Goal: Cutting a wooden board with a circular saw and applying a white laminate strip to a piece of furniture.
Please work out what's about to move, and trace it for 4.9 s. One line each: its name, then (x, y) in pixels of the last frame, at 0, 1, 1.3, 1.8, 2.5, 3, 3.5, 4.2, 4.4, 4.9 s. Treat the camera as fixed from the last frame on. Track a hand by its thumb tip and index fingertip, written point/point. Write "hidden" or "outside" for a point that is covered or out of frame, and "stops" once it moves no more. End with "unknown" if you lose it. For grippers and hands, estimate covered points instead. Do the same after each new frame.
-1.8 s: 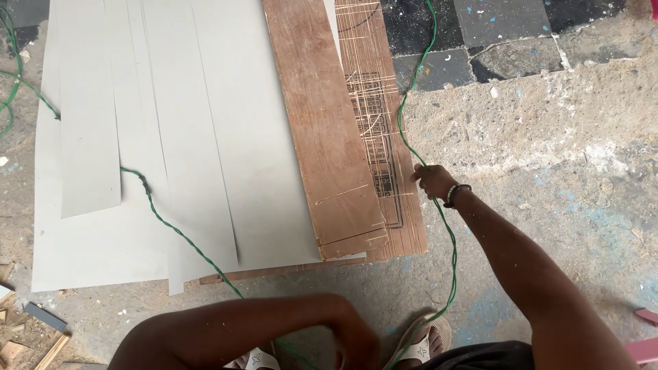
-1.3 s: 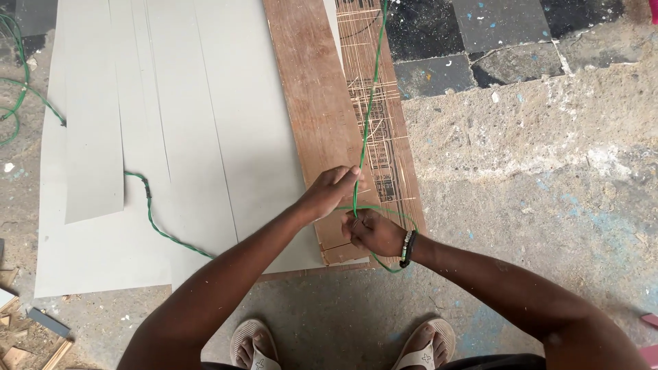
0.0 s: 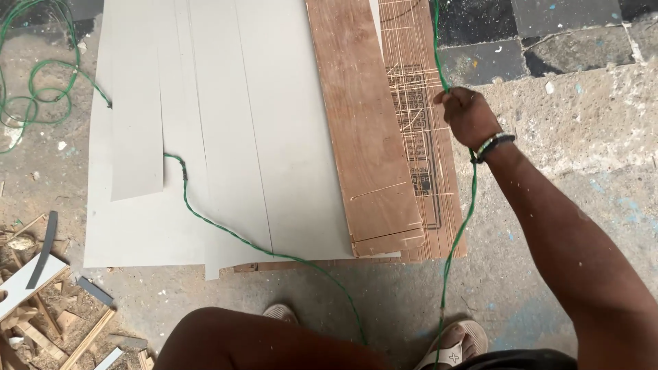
green power cord: (458, 242) (383, 266) (504, 270) (549, 231) (537, 169) (517, 178) (348, 315) (568, 195) (529, 197) (375, 318)
green circular saw with white base plate: hidden hidden hidden (497, 0) (523, 46) (514, 58) (536, 133) (597, 239) (593, 238) (589, 243)
left hand: (399, 351)/(386, 344) (433, 150)/(432, 171) (484, 280)/(451, 280) (448, 362)/(434, 354) (448, 218)/(443, 224) (421, 257)/(410, 258) (389, 259)/(376, 257) (401, 235)/(385, 232) (397, 237)/(384, 236) (392, 316)/(393, 316)
right hand: (446, 93)/(438, 101) (387, 326)/(371, 301) (458, 141)/(439, 145) (480, 104)/(468, 105) (479, 124)/(467, 134) (523, 53)/(496, 64) (608, 116)/(582, 123) (623, 246)/(598, 239) (618, 246)/(593, 249) (615, 253)/(579, 283)

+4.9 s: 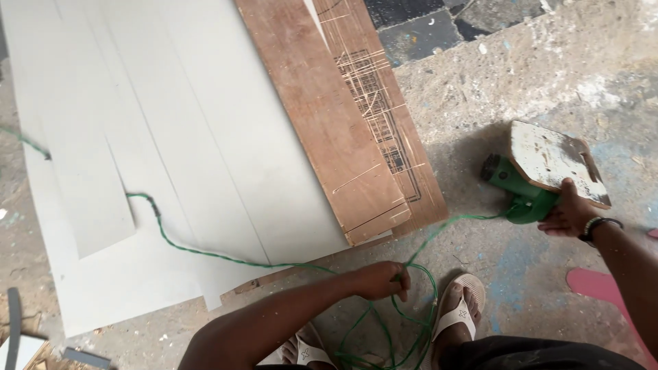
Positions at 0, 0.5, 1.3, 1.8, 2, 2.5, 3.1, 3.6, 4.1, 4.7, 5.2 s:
green power cord: (403, 272) (403, 327) (442, 340) (442, 340) (442, 340) (358, 315) (528, 332) (322, 320) (304, 296) (377, 261) (389, 263)
long brown plywood plank: (324, 118) (324, 118) (336, 135) (367, 117) (372, 121) (321, 157) (320, 140) stops
large white laminate sheet: (247, 139) (247, 139) (247, 139) (247, 139) (247, 139) (247, 139) (247, 139) (247, 139) (247, 139) (285, 143) (301, 147)
left hand: (400, 288)/(401, 288) (405, 339)/(404, 332) (335, 240)/(347, 247) (364, 227)/(378, 232) (377, 226)/(388, 231) (352, 318)/(340, 316) (364, 251)/(361, 253) (284, 253)/(272, 266) (302, 239)/(289, 246) (317, 244)/(301, 250) (332, 244)/(316, 251)
right hand: (566, 178)/(545, 213) (424, 150)/(433, 157) (397, 210)/(408, 220) (435, 189)/(452, 204) (440, 188)/(458, 204) (380, 224)/(396, 237) (370, 231)/(377, 246) (386, 207)/(404, 209) (411, 196)/(428, 204) (404, 207)/(423, 215) (420, 208)/(438, 213)

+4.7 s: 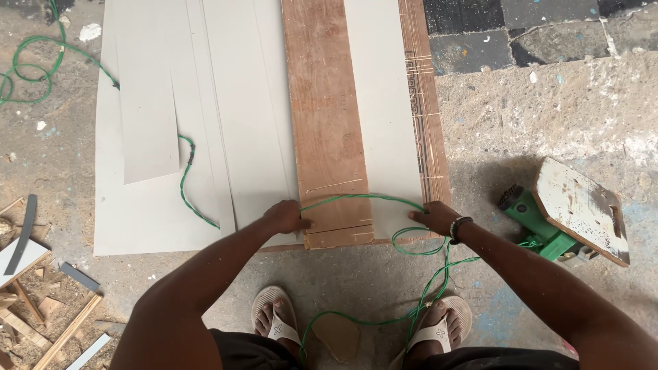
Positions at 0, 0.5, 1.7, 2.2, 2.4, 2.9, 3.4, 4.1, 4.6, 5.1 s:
green power cord: (350, 196) (357, 202) (316, 217) (410, 157) (410, 195) (289, 249) (224, 236) (310, 96) (328, 98) (305, 95)
large white laminate sheet: (308, 121) (324, 129) (304, 131) (314, 125) stops
left hand: (314, 227)/(297, 229) (328, 231)/(311, 234) (222, 220)/(219, 217) unknown
right hand: (409, 215)/(426, 227) (425, 219)/(442, 230) (431, 218)/(456, 226) (411, 183)/(429, 198) (402, 183)/(414, 199) (398, 220)/(412, 223) (372, 204)/(375, 204) (442, 148)/(450, 148) (436, 171)/(448, 174) (397, 197)/(407, 201)

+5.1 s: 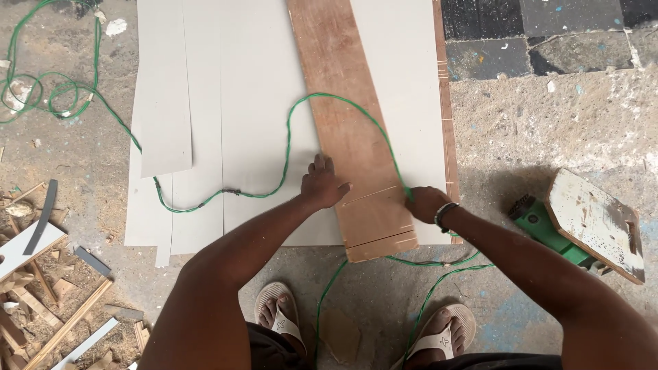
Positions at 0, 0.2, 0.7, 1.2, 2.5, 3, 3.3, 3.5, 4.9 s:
green power cord: (319, 95) (307, 96) (307, 101) (307, 106) stops
long brown plywood plank: (350, 125) (334, 129) (332, 126) (332, 132) stops
left hand: (350, 190)/(327, 164) (341, 194)/(317, 162) (362, 216)/(377, 172) (340, 211)/(337, 203) (336, 216)/(338, 199) (336, 216)/(338, 198) (337, 216)/(337, 201) stops
right hand: (407, 200)/(417, 204) (388, 209)/(399, 212) (381, 228)/(382, 217) (399, 200)/(405, 192) (408, 209)/(414, 198) (408, 209)/(414, 198) (408, 211)/(415, 199) (408, 211)/(414, 199) (421, 201)/(430, 192)

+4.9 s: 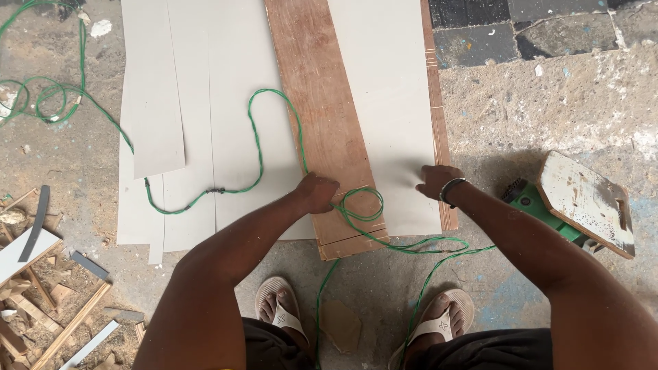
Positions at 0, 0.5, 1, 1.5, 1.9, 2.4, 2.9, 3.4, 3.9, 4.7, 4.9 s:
green power cord: (288, 101) (288, 101) (288, 101) (288, 101) (288, 101) (288, 101) (288, 101) (288, 101) (288, 101) (317, 96) (316, 96)
long brown plywood plank: (325, 125) (325, 125) (329, 116) (345, 112) (359, 108) (350, 114) (334, 119) (334, 119) (339, 119) (333, 112) (333, 112)
large white laminate sheet: (321, 119) (321, 121) (324, 114) (342, 109) (361, 104) (353, 105) (330, 109) stops
left hand: (330, 210)/(329, 193) (331, 211)/(328, 191) (377, 256)/(405, 213) (420, 227)/(432, 210) (421, 238)/(440, 208) (382, 257)/(409, 217) (343, 245)/(370, 202) (328, 203)/(344, 151) stops
right hand: (416, 190)/(425, 181) (428, 183)/(439, 188) (426, 182)/(433, 186) (434, 181)/(443, 186) (439, 179)/(453, 186) (439, 178)/(458, 184) (394, 177)/(398, 167) (391, 171)/(393, 170) (386, 182)/(395, 182) (388, 198)/(396, 188) (389, 198)/(397, 188)

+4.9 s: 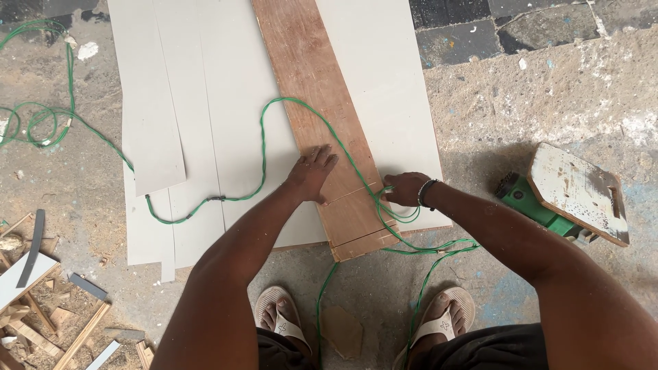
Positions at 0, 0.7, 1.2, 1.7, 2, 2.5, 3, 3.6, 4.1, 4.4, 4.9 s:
left hand: (322, 207)/(334, 156) (321, 208)/(333, 156) (323, 202)/(333, 154) (321, 195)/(330, 158) (319, 195)/(327, 159) (319, 194)/(327, 161) (352, 182)/(345, 177) (343, 168)/(338, 165) (348, 181)/(340, 176) (336, 183)/(336, 176) (355, 163)/(348, 164)
right hand: (382, 199)/(389, 188) (402, 191)/(410, 191) (459, 163)/(459, 160) (436, 154)/(441, 138) (433, 163)/(436, 147) (400, 174)/(397, 155) (361, 192)/(352, 174) (347, 187)/(343, 170) (351, 198)/(348, 190) (353, 199)/(352, 192) (363, 182)/(365, 173)

